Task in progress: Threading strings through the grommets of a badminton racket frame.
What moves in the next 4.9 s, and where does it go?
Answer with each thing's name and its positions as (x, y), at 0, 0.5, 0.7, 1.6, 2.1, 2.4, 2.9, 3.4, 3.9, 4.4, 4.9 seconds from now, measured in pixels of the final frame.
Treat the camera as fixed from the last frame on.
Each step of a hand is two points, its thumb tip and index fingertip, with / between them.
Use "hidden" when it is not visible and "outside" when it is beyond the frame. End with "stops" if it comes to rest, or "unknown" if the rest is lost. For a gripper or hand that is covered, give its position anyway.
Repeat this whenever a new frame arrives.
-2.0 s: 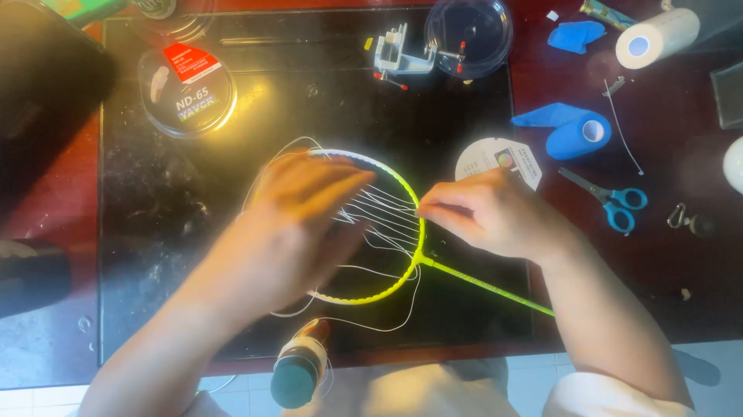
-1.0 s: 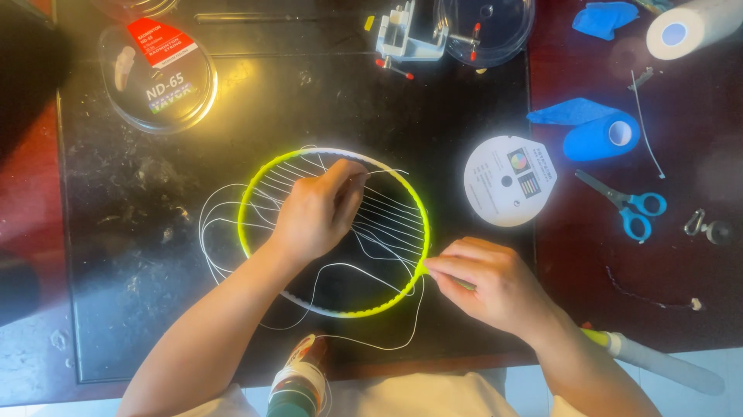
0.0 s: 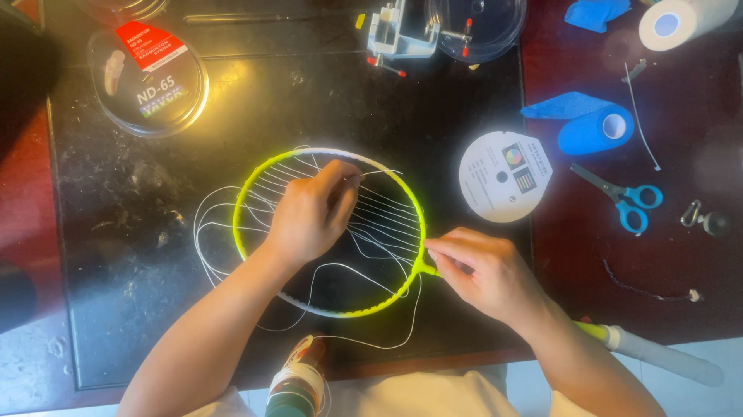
left hand: (352, 188)/(353, 176) (352, 190)/(353, 178) (352, 190)/(353, 178) (353, 192)/(354, 179) (363, 203)/(368, 187) (364, 206)/(368, 191) (366, 206)/(367, 194) (367, 205)/(367, 195) (359, 197)/(360, 186) stops
right hand: (436, 257)/(428, 243) (437, 250)/(427, 234) (436, 248)/(428, 231) (434, 235)/(424, 213) (434, 219)/(426, 203) (433, 213)/(425, 202) (432, 217)/(425, 206) (431, 218)/(425, 206) (435, 250)/(448, 236) (428, 267)/(444, 251) (430, 264)/(444, 254)

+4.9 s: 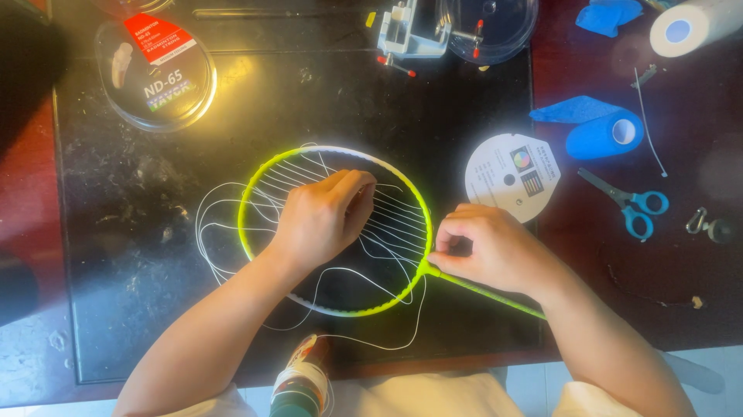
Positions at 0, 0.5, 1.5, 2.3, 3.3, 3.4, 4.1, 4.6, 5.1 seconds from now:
long white racket string: (380, 221) (378, 222) (378, 221) (379, 222) (395, 225) (395, 225) (395, 225) (403, 226) (409, 228)
left hand: (366, 195)/(367, 185) (366, 195)/(368, 184) (365, 193)/(366, 184) (367, 194)/(367, 184) (384, 208)/(381, 205) (383, 208)/(380, 206) (381, 209)/(378, 206) (397, 214)/(388, 210) (402, 217)/(395, 210)
right hand: (435, 261)/(450, 252) (436, 255)/(450, 248) (436, 229)/(448, 228) (433, 226)/(446, 227) (428, 220)/(431, 202) stops

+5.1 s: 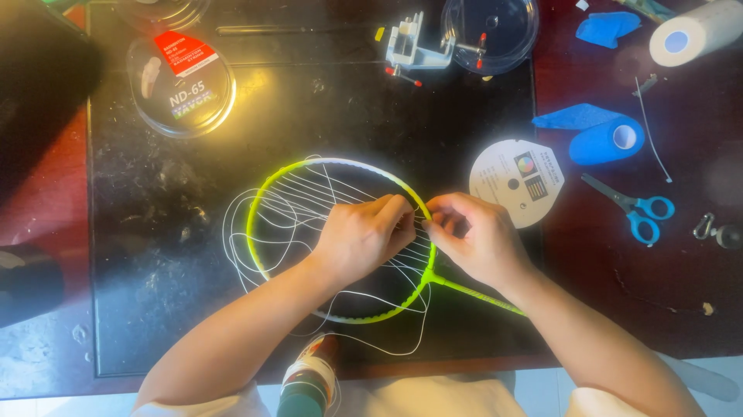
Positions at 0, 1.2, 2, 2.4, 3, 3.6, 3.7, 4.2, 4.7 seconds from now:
long white racket string: (414, 234) (415, 236) (415, 237) (415, 239) (413, 239) (369, 221) (364, 220) (359, 221) (368, 214)
left hand: (408, 223)/(401, 217) (407, 225)/(405, 214) (411, 230)/(415, 216) (412, 235)/(406, 225) (413, 226)/(414, 217) (324, 161)/(312, 140) (314, 158)/(304, 142) (308, 161)/(304, 158) (302, 152)/(302, 149)
right hand: (429, 228)/(431, 209) (429, 230)/(426, 219) (433, 234)/(426, 217) (433, 232)/(425, 216) (436, 235)/(426, 217) (461, 201)/(451, 201) (476, 190)/(463, 189) (441, 224)/(438, 199) (635, 196)/(653, 189)

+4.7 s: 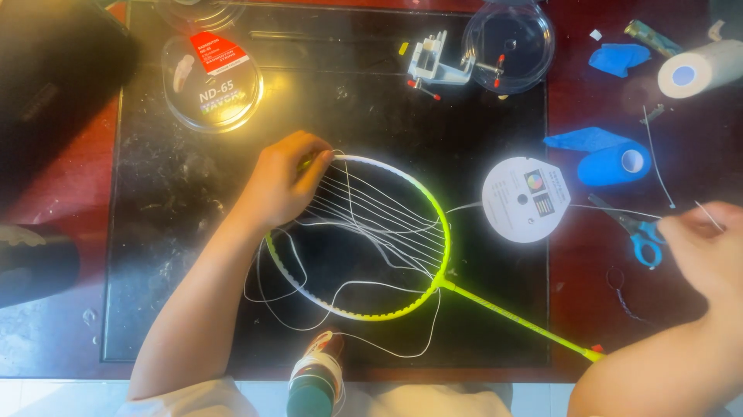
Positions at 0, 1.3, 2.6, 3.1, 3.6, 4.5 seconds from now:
blue grip tape roll: (614, 163) (614, 163) (540, 170) (581, 126) (629, 76) (629, 76)
left hand: (330, 156)/(329, 153) (328, 159)/(329, 153) (326, 154)/(338, 152) (333, 160)/(338, 153) (326, 168)/(338, 148) (320, 173)/(338, 149)
right hand: (648, 223)/(666, 217) (454, 238)/(446, 200) (520, 224)/(524, 216) unknown

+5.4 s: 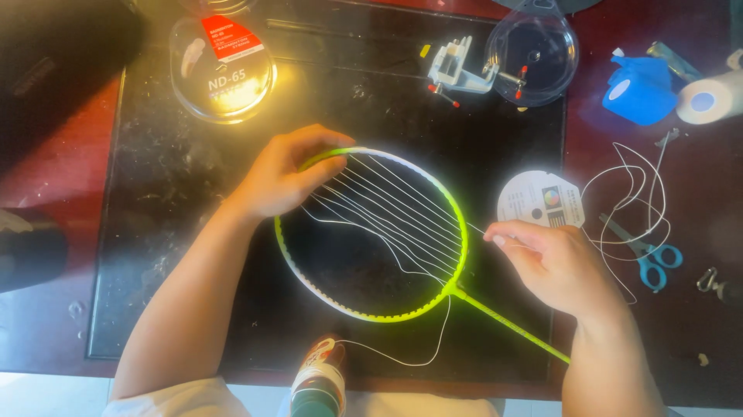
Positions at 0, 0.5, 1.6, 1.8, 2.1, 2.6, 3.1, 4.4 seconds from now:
neon yellow badminton racket: (395, 248) (398, 250) (410, 249) stops
long white racket string: (401, 218) (424, 226) (445, 242) stops
left hand: (341, 169)/(355, 148) (410, 200)/(418, 170) (452, 226)/(451, 213) (451, 227)/(447, 214) (454, 223)/(449, 209) stops
right hand: (502, 244)/(491, 229) (500, 238)/(488, 225) (533, 249)/(520, 242) (534, 251)/(520, 244) (526, 239)/(518, 220) (519, 232)/(496, 200) (518, 234)/(509, 218) (493, 229)/(487, 218)

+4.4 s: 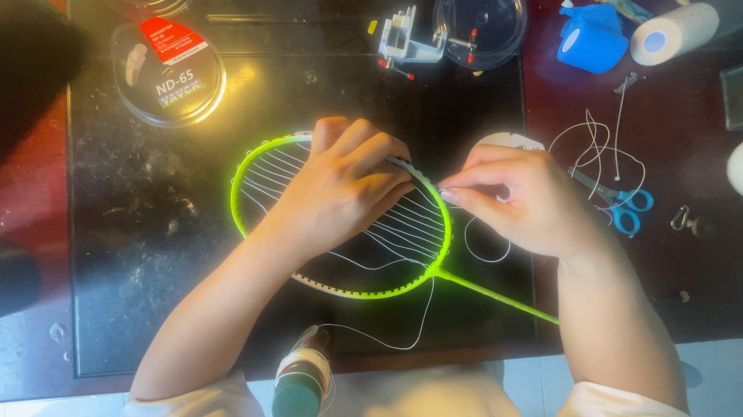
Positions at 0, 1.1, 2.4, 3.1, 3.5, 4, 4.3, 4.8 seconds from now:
long white racket string: (410, 220) (410, 219) (423, 231) (368, 202) (370, 206) (369, 210) (357, 208) (340, 203)
left hand: (409, 192)/(400, 184) (407, 192)/(399, 182) (419, 202)/(415, 195) (323, 168)/(313, 153) (340, 169)/(332, 152) (338, 162)/(335, 154) (330, 158)/(330, 142) (300, 151)/(314, 104)
right hand: (451, 199)/(444, 189) (441, 188)/(441, 184) (447, 184)/(441, 186) (437, 195)/(437, 194) (384, 184)/(383, 125) (361, 163)/(356, 116) (361, 165)/(371, 161) (358, 172)/(368, 169)

